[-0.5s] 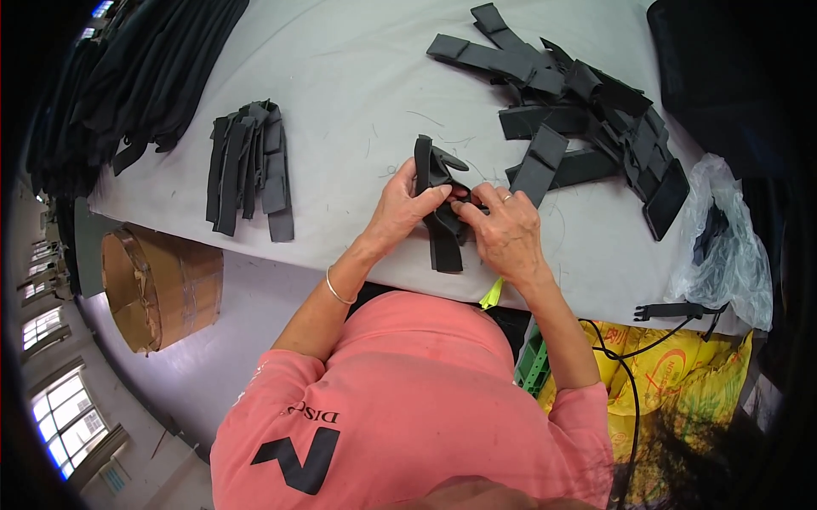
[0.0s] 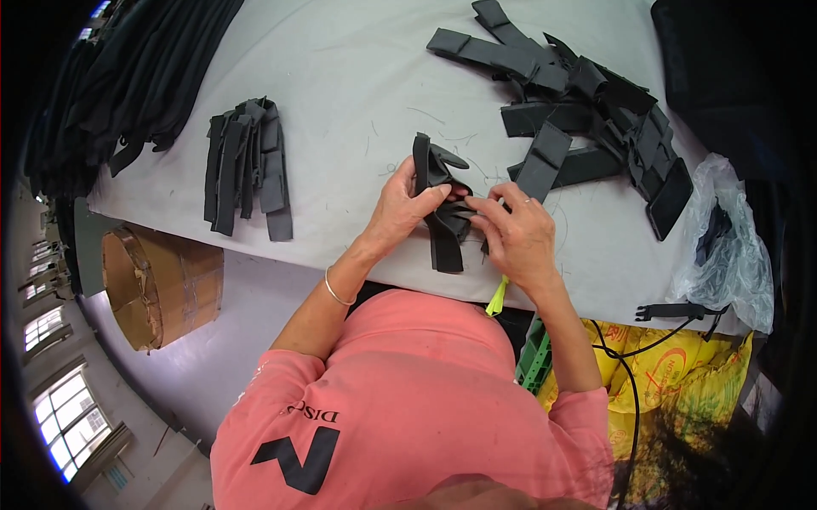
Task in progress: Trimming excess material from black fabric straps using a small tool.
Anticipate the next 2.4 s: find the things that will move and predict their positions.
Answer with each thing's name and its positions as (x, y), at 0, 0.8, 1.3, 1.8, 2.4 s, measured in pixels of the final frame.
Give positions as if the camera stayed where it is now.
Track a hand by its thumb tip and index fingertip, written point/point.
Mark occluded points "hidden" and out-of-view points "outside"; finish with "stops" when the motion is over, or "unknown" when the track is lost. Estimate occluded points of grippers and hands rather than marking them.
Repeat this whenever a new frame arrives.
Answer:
thread snips with neon yellow handle: (499, 291) (495, 290) (494, 289) (514, 268) (536, 243)
right hand: (475, 221)/(470, 205) (481, 221)/(449, 207) (487, 219)/(466, 200) (459, 225)/(463, 217) (459, 221)/(462, 215)

